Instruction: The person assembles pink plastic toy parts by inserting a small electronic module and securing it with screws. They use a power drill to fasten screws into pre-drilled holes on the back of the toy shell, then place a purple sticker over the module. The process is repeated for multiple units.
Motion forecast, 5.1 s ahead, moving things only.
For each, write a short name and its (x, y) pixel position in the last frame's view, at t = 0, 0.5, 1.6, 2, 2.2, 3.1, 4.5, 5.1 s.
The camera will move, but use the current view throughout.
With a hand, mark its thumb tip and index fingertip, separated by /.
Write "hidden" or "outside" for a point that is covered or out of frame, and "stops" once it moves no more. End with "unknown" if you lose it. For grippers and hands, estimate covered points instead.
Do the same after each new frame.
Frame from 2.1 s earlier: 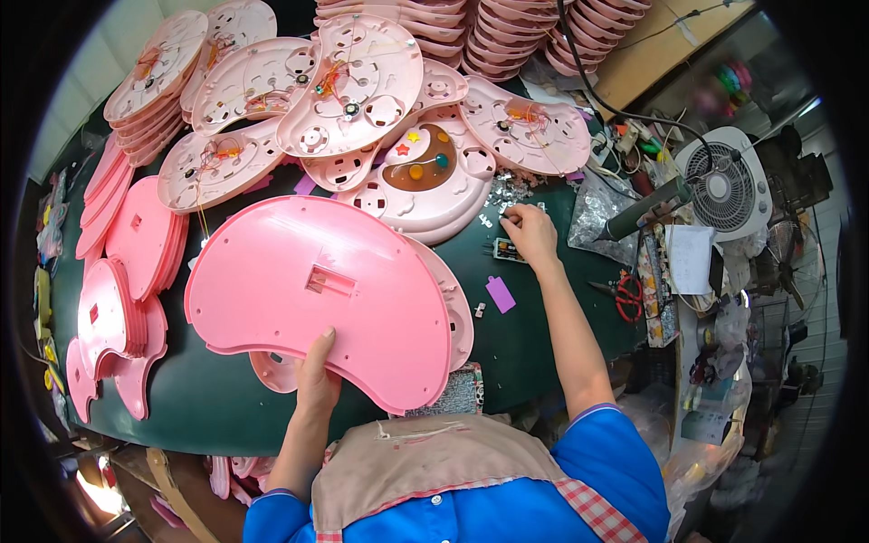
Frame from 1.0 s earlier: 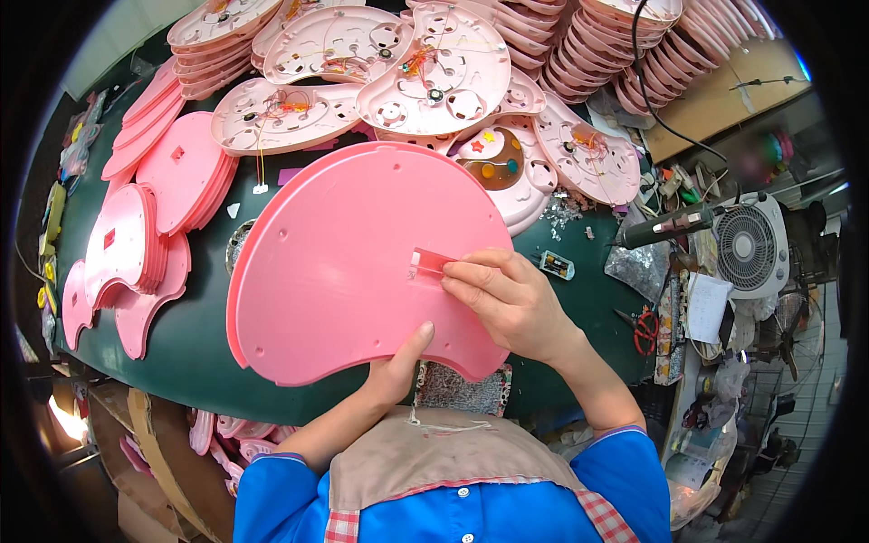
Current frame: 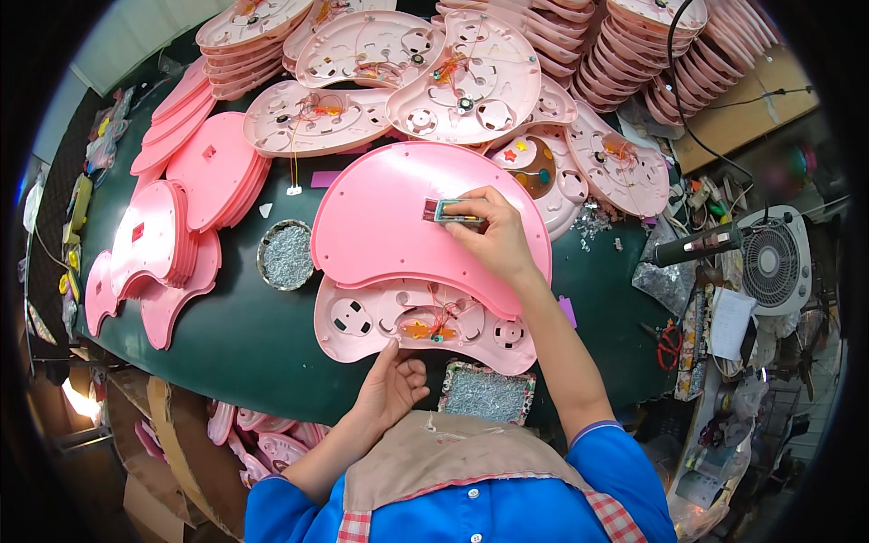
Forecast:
pink plastic back panel: (428, 221) (428, 221) (449, 286) (469, 305) (474, 303) (472, 291) (464, 299) (464, 299)
small battery test module: (458, 212) (504, 214) (590, 281) stops
purple battery cover: (566, 312) (566, 312) (566, 312) (566, 312) (551, 309) (486, 297) (477, 299) (477, 299)
dark green electric screwdriver: (695, 246) (695, 246) (695, 246) (695, 246) (695, 246) (695, 246) (671, 366) (611, 397)
left hand: (393, 340)/(417, 352) (435, 370)/(446, 367) (358, 253)/(339, 254) (412, 227)/(390, 239) (422, 226)/(400, 234) (458, 352)/(458, 287) (486, 398)/(488, 390) (487, 381)/(493, 371)
right hand: (452, 229)/(447, 212) (492, 230)/(492, 209) (521, 266)/(537, 263) (538, 242)/(540, 254) (562, 310)/(573, 306) (480, 296)/(481, 284) (592, 392)/(633, 348) (546, 408)/(601, 369)

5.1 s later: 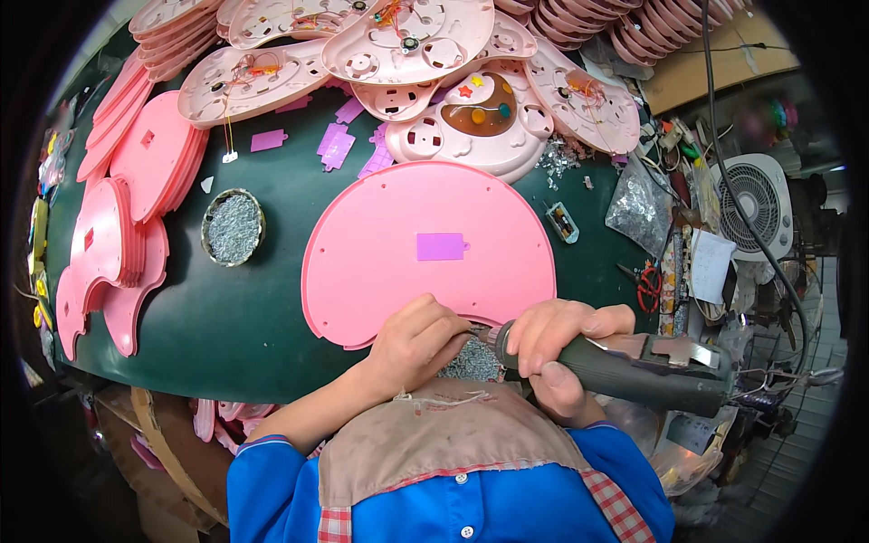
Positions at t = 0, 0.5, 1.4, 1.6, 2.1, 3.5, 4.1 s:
dark green electric screwdriver: (618, 364) (627, 340) (598, 259) (555, 271) (452, 175) (457, 221) (338, 315)
left hand: (459, 338)/(465, 327) (457, 341)/(463, 332) (445, 293)/(441, 277) (428, 281)/(426, 273) (378, 251)/(369, 243) (392, 254)/(388, 226) (360, 283)/(347, 275)
right hand: (529, 369)/(591, 321) (524, 312)/(577, 267) (542, 296)/(596, 233) (480, 281)/(539, 217) (388, 178)/(407, 139) (422, 223)/(468, 146) (356, 301)/(380, 223)

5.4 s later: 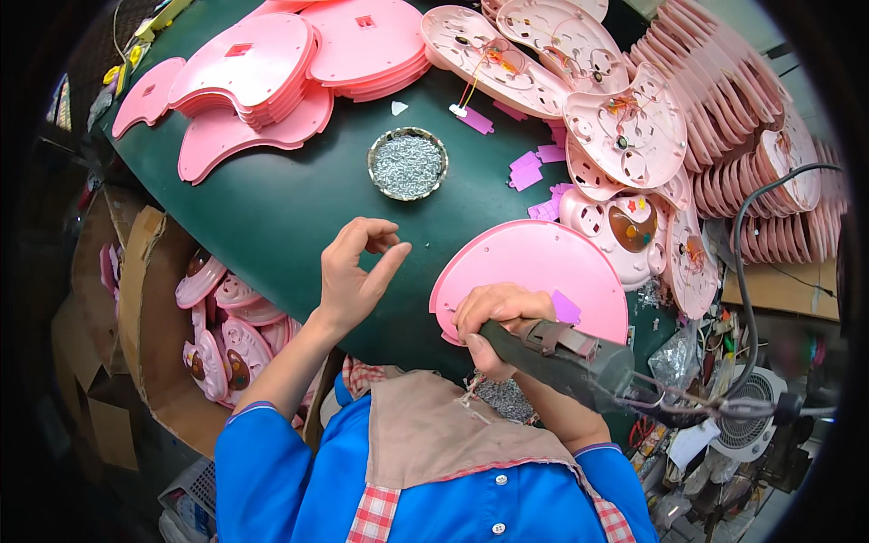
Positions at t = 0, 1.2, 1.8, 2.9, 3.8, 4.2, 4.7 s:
dark green electric screwdriver: (554, 358) (688, 282) (655, 268) (647, 267) (666, 295) (668, 350) (610, 377)
left hand: (406, 253)/(393, 233) (416, 167)/(408, 161) (412, 161)/(403, 158) (523, 256)/(514, 245) (531, 266)/(527, 255) (528, 306)/(527, 293) (495, 342)/(497, 332)
right hand: (464, 333)/(495, 306) (726, 338)/(683, 227) (681, 325)/(637, 214) (679, 322)/(637, 223) (694, 357)/(657, 245) (699, 415)/(671, 294) (619, 399)/(571, 345)

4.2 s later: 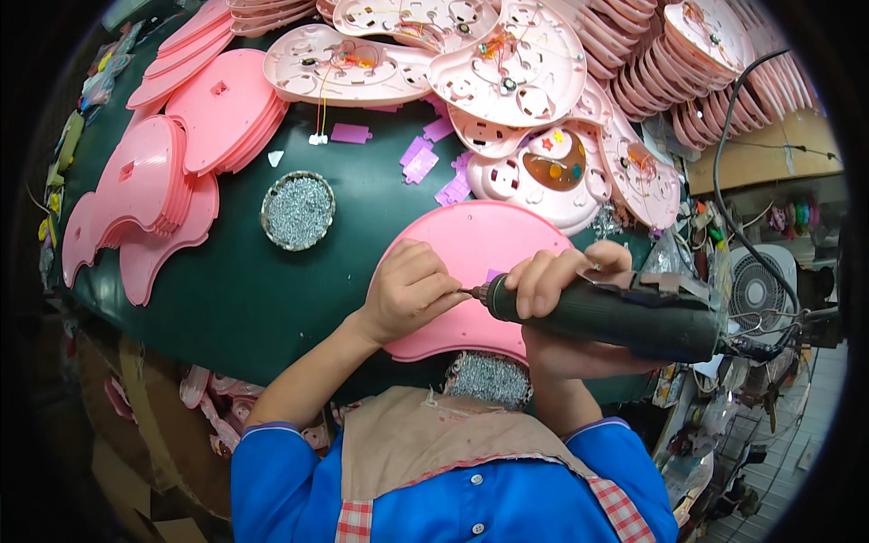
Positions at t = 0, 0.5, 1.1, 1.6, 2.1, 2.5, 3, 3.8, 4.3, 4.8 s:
dark green electric screwdriver: (611, 314) (558, 366) (591, 388) (609, 398) (627, 384) (665, 376) (674, 373) (673, 278) (697, 306) (714, 360)
left hand: (461, 300)/(453, 289) (448, 344)/(442, 336) (461, 352)/(460, 340) (379, 265)/(356, 233) (287, 199)/(283, 195) (487, 332)/(491, 324) (511, 345)/(516, 336) (535, 273)/(540, 271) (545, 285)/(551, 270) (572, 314)/(585, 306)
right hand: (679, 369)/(589, 250) (576, 377)/(504, 336) (625, 441)/(565, 347) (622, 442)/(582, 349) (603, 417)/(585, 350) (660, 418)/(638, 342) (673, 429)/(655, 348) (648, 281)/(633, 229) (703, 337)/(681, 269) (709, 395)/(701, 323)

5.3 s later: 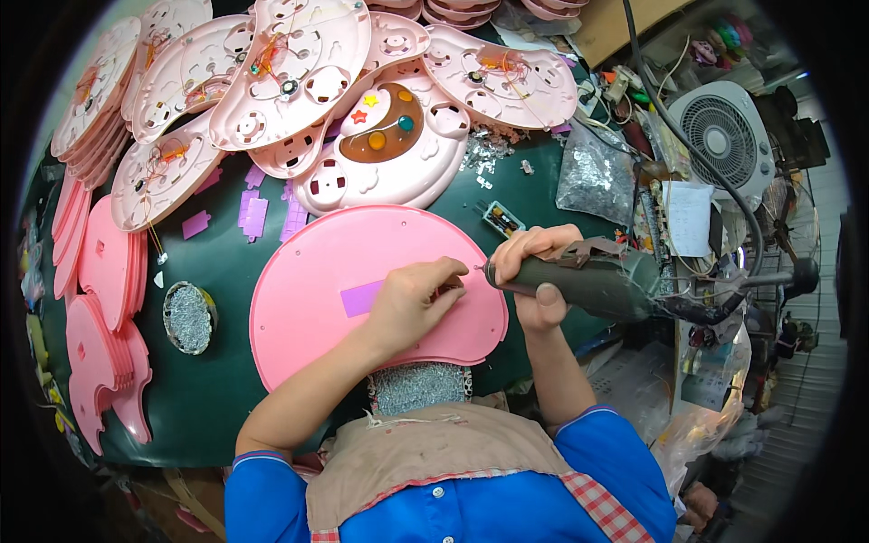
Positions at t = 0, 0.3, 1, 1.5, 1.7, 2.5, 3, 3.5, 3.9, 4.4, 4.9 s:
pink plastic back panel: (377, 292) (377, 292) (377, 292) (377, 292) (377, 292) (275, 376) (294, 397) (318, 203) (304, 203) (289, 160) (315, 280)
pale pink toy front shell: hidden hidden hidden hidden hidden (250, 349) (281, 355) hidden hidden hidden hidden
purple battery cover: (361, 299) (361, 299) (361, 299) (361, 299) (361, 299) hidden hidden (366, 198) (310, 196) (298, 148) (319, 290)
dark green electric screwdriver: (581, 278) (614, 290) (647, 397) (611, 360) (646, 271) (658, 220) stops
left hand: (460, 290)/(464, 273) (464, 296)/(469, 276) (483, 337)/(489, 326) (476, 358)/(481, 342) (427, 378)/(430, 355) (159, 375)/(154, 342) (165, 351)/(189, 292) (123, 382)/(129, 322) (104, 379)/(113, 306) (80, 422)/(58, 363) (110, 276)/(119, 229)
right hand: (539, 294)/(537, 241) (612, 306)/(579, 239) (645, 406)/(613, 318) (587, 353)/(564, 297) (619, 265)/(649, 239) (361, 387)/(337, 396) (394, 389)/(374, 397) (525, 280)/(562, 231) (518, 286)/(553, 247) (552, 264)/(608, 205) (512, 239)/(510, 196)

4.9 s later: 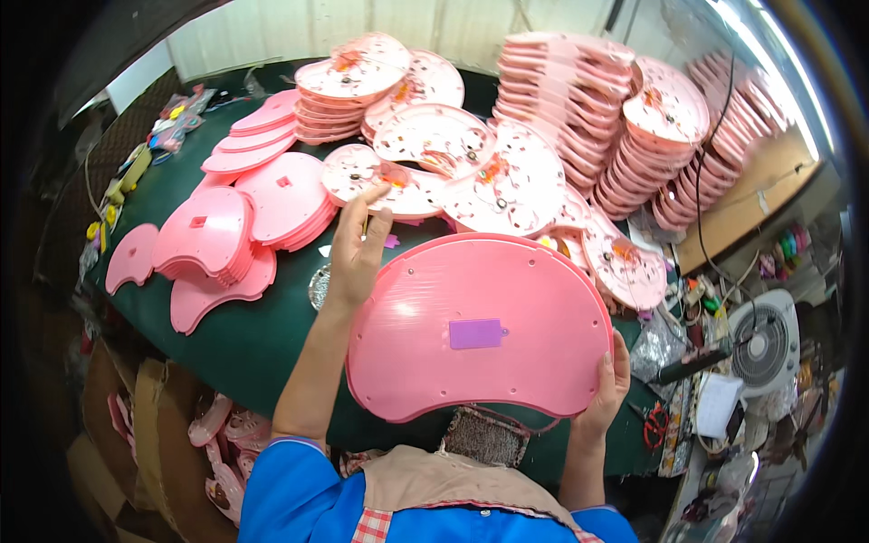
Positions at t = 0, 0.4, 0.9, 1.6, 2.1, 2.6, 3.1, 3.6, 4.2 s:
pink plastic back panel: (478, 326) (499, 359) (483, 366) (482, 370) (479, 370) stops
purple battery cover: (477, 333) (502, 362) stops
dark green electric screwdriver: (693, 365) (693, 365) (667, 314) (575, 250) (496, 240) (485, 246) (500, 251) (470, 242) (462, 271)
left hand: (378, 213)/(385, 195) (456, 314)/(456, 294) (465, 309)/(457, 310) (466, 314)/(454, 316) (461, 297)/(455, 312) stops
right hand: (604, 352)/(611, 329) (586, 395)/(592, 380) (651, 336)/(674, 316) (582, 326)/(590, 286) (606, 352)/(521, 263) (591, 341)/(516, 271) (598, 357)/(527, 271) (532, 357)/(501, 284) (524, 335)/(499, 302)

